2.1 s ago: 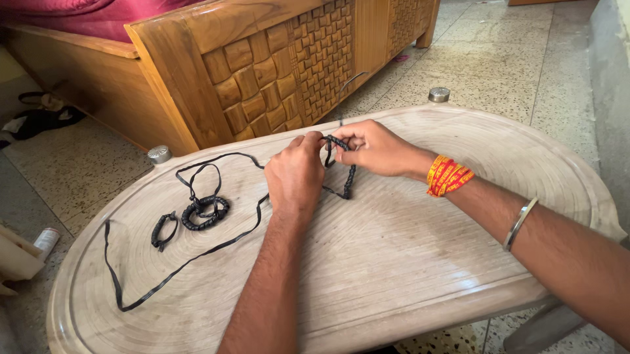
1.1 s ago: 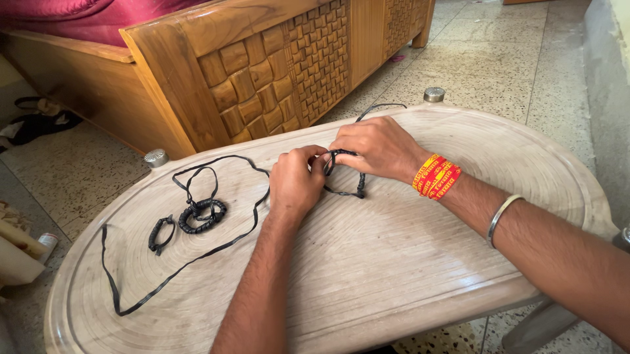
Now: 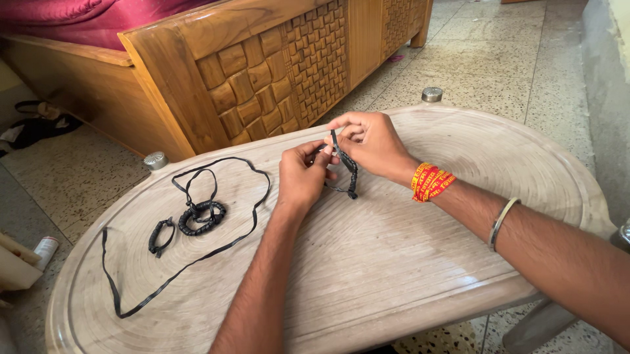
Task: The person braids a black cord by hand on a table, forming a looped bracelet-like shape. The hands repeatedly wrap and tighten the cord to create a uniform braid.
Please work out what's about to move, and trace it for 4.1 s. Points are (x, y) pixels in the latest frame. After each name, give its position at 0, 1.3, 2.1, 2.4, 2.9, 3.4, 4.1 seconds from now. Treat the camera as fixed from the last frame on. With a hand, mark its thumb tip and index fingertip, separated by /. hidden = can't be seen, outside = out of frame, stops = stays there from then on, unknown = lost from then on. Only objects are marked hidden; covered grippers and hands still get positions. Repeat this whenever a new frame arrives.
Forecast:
black braided cord loop with loose tail: (343, 170) (338, 169) (341, 168) (336, 167) (329, 164) (320, 166) (329, 172)
left hand: (333, 147)/(337, 143) (325, 145)/(327, 142) (331, 144)/(331, 142) (321, 144)/(319, 144) (311, 147)/(313, 148) (297, 155)/(294, 156) (307, 162)/(305, 161)
right hand: (336, 141)/(331, 132) (341, 133)/(337, 116) (338, 133)/(337, 110) (342, 130)/(343, 120) (353, 153)/(348, 150) (327, 147)/(327, 157) (357, 112)/(363, 140)

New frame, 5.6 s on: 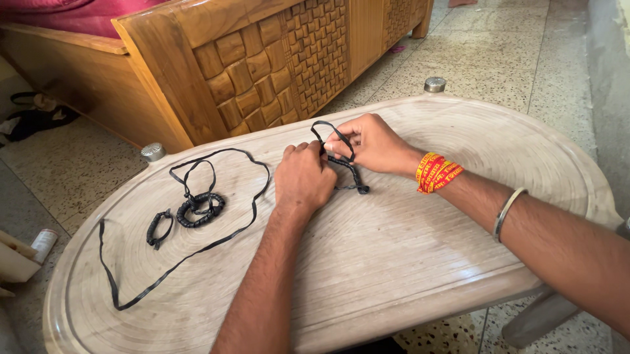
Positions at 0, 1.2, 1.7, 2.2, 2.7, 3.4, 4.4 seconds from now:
black braided cord loop with loose tail: (345, 168) (352, 167) (362, 173) (372, 166) (384, 163) (358, 146) (360, 163)
left hand: (321, 159)/(319, 158) (331, 150)/(330, 150) (334, 154)/(334, 160) (338, 142)/(341, 154) (363, 166)/(358, 151) (335, 135)/(330, 147) (346, 149)/(337, 146)
right hand: (327, 146)/(325, 148) (334, 133)/(332, 130) (358, 110)/(361, 107) (357, 131)/(356, 128) (368, 113)/(368, 111) (368, 118)/(363, 118) (333, 125)/(332, 117)

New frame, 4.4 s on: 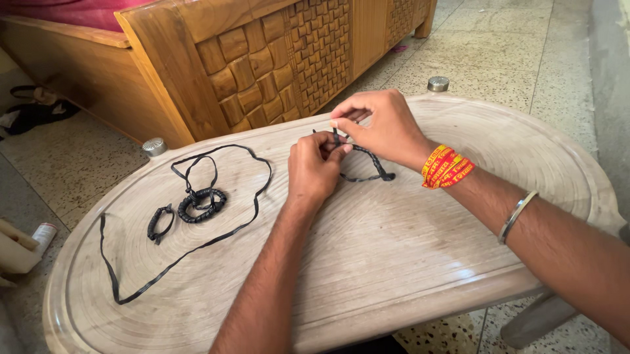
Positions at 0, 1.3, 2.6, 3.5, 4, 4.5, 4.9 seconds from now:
black braided cord loop with loose tail: (364, 160) (342, 155) (349, 158) (341, 154) (337, 155) (343, 164) (362, 167)
left hand: (351, 146)/(341, 143) (324, 138)/(321, 129) (334, 152)/(328, 138) (323, 133)/(323, 142) (320, 132)/(322, 150) (326, 140)/(326, 144) (353, 140)/(345, 147)
right hand: (338, 121)/(337, 114) (333, 136)/(331, 130) (341, 140)/(339, 138) (338, 141)/(333, 136) (339, 141)/(339, 133) (338, 144)/(330, 128) (344, 118)/(343, 124)

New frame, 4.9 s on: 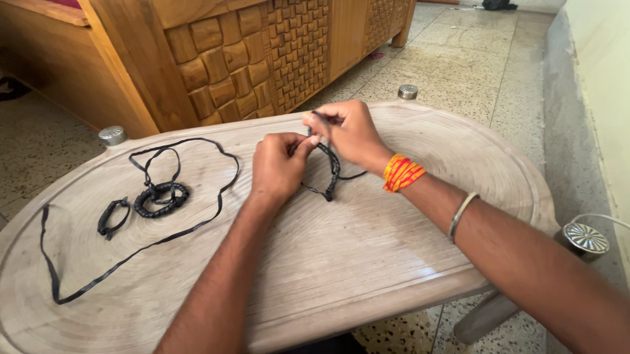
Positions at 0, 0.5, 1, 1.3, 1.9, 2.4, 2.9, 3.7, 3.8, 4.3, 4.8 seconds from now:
black braided cord loop with loose tail: (324, 168) (332, 168) (329, 161) (318, 159) (324, 174) (324, 169) (328, 161) (325, 158) (325, 154) (324, 151) (308, 154)
left hand: (316, 141)/(309, 147) (316, 147)/(317, 143) (310, 140)/(310, 133) (301, 145)/(297, 144) (309, 159)/(309, 154) (297, 155)/(298, 144) (307, 154)/(304, 147) (302, 144)/(303, 136) (301, 143)/(300, 138) (295, 134)/(293, 138) (281, 136)/(286, 145)
right hand: (308, 119)/(306, 125) (312, 120)/(312, 132) (314, 126)/(312, 137) (317, 113)/(315, 112) (336, 94)/(324, 91) (305, 148)/(297, 137) (312, 149)/(301, 141) (315, 138)/(303, 124) (313, 134)/(307, 130) (306, 135)/(308, 147) (299, 138)/(307, 139)

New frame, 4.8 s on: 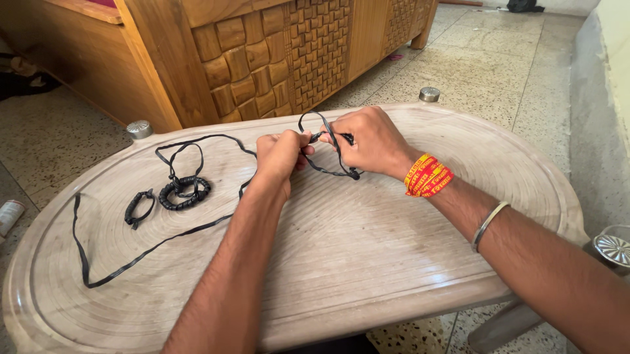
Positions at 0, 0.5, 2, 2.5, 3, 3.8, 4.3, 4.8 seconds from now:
black braided cord loop with loose tail: (332, 152) (328, 154) (335, 173) (336, 170) (336, 169) stops
left hand: (306, 133)/(310, 143) (309, 130)/(311, 144) (322, 134)/(323, 148) (317, 137)/(318, 137) (321, 135)/(321, 134) (321, 141)/(328, 133) (324, 146)/(325, 138) (320, 144)/(323, 142)
right hand: (325, 136)/(332, 137) (322, 136)/(321, 122) (330, 146)/(319, 125) (328, 142)/(319, 126) (326, 152)/(324, 145) (338, 149)/(320, 121) (341, 152)/(324, 129) (341, 144)/(337, 150)

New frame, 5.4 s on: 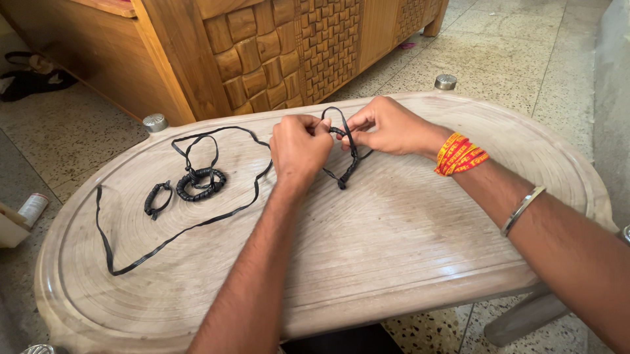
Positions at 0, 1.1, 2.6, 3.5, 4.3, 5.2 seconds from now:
black braided cord loop with loose tail: (344, 155) (351, 165) (356, 154) (358, 164) (361, 155) (339, 157)
left hand: (327, 121)/(324, 132) (346, 129)/(341, 133) (346, 126)/(340, 130) (344, 150)/(333, 145) (343, 134)/(343, 138) (321, 121)/(323, 137)
right hand: (348, 139)/(342, 143) (351, 94)/(349, 97) (352, 102)/(353, 118) (346, 136)/(342, 138) (351, 130)/(352, 147) (338, 141)/(338, 125)

